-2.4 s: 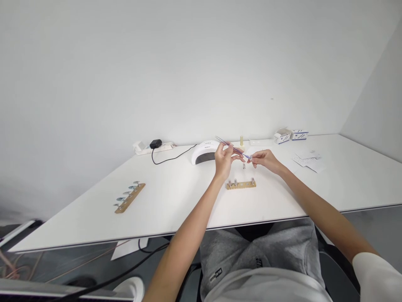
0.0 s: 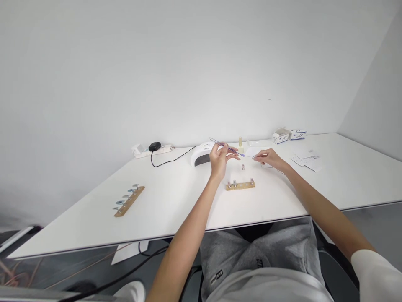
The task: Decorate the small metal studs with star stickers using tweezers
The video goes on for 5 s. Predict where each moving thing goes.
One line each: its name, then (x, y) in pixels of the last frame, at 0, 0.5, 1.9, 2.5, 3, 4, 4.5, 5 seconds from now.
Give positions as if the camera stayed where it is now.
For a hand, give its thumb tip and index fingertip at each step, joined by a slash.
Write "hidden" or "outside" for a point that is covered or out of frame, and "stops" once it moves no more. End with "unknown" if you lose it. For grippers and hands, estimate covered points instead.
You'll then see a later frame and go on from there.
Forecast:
small metal stud with nail tip: (254, 158) (252, 166) (251, 168) stops
right hand: (254, 159)/(254, 160) (251, 168)/(252, 167) (251, 171)/(252, 169) (253, 170)/(251, 166) (272, 152)/(275, 151) (258, 160)/(254, 155) stops

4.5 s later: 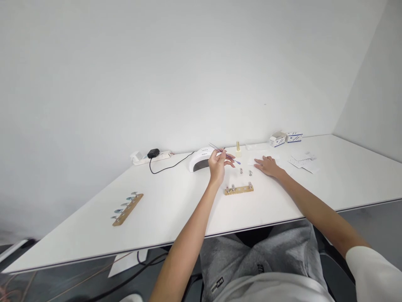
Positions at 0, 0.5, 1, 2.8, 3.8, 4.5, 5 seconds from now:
purple tweezers: (225, 154) (225, 154) (225, 154) (225, 156) (227, 163) (236, 159) (236, 160)
star sticker sheet: (299, 162) (299, 162) (299, 162) (294, 161) (270, 143) (245, 162) (244, 161)
left hand: (226, 150)/(225, 153) (226, 150)/(225, 153) (226, 150)/(225, 153) (226, 150)/(225, 153) (231, 155)/(233, 159) (238, 160)/(241, 159) (238, 161)/(240, 160)
right hand: (256, 163)/(257, 158) (254, 162)/(255, 159) (255, 163)/(263, 158) (290, 160)/(301, 151) (276, 142)/(279, 144) (249, 158)/(248, 158) (248, 157)/(246, 158)

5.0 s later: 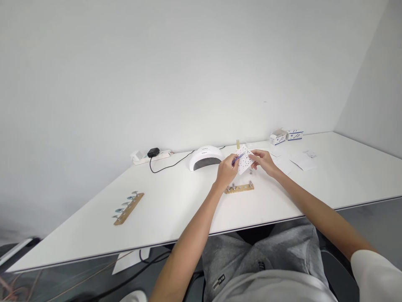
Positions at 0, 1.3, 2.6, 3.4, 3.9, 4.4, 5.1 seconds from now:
star sticker sheet: (244, 159) (248, 152) (246, 159) stops
right hand: (248, 156)/(247, 156) (256, 148)/(255, 150) (251, 151)/(251, 157) (250, 152)/(254, 162) stops

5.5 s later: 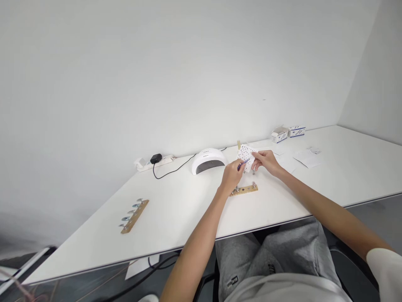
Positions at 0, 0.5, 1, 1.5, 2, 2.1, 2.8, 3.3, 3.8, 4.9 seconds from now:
purple tweezers: (242, 164) (242, 164) (240, 161) (239, 160) (243, 164) (243, 165) (244, 165) (243, 163) (236, 158) (236, 157)
star sticker sheet: (247, 157) (247, 158) (247, 157) (251, 159) (252, 164) (252, 164) (251, 166) (252, 168) (270, 155) (278, 157)
left hand: (244, 164)/(246, 166) (244, 164)/(245, 166) (242, 161)/(243, 163) (242, 160)/(243, 158) (246, 164)/(248, 163) (246, 164)/(248, 163) (246, 164)/(248, 164) (245, 163)/(248, 163) (239, 158)/(240, 154) (238, 158)/(237, 159)
right hand: (251, 152)/(256, 161) (251, 152)/(256, 160) (250, 152)/(257, 161) (254, 153)/(262, 160) (254, 156)/(262, 160) (254, 156)/(260, 160) (255, 158)/(259, 161) (254, 158)/(259, 162) (275, 148)/(279, 150) (254, 174)/(253, 172)

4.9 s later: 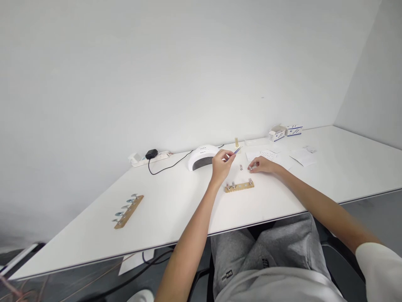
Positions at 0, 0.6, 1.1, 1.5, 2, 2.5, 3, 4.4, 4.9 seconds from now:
purple tweezers: (233, 154) (233, 155) (234, 158) (235, 158) (234, 158) (234, 158) (234, 159) (225, 155) (222, 151)
small metal stud with nail tip: (249, 169) (250, 156) (249, 157) (249, 157) (248, 156) (249, 157) (248, 157) (245, 160) (244, 162)
left hand: (235, 155)/(234, 156) (235, 156)/(235, 158) (237, 159)/(238, 161) (236, 158)/(238, 162) (235, 158)/(238, 161) (235, 158)/(238, 161) (235, 158)/(238, 161) (226, 147)/(227, 150) (228, 147)/(223, 150)
right hand: (251, 172)/(249, 170) (250, 158)/(250, 157) (250, 158)/(249, 159) (249, 158)/(249, 158) (249, 158)/(249, 158) (249, 158)/(249, 158) (249, 158)/(249, 158) (245, 162)/(246, 161) (246, 164)/(245, 162)

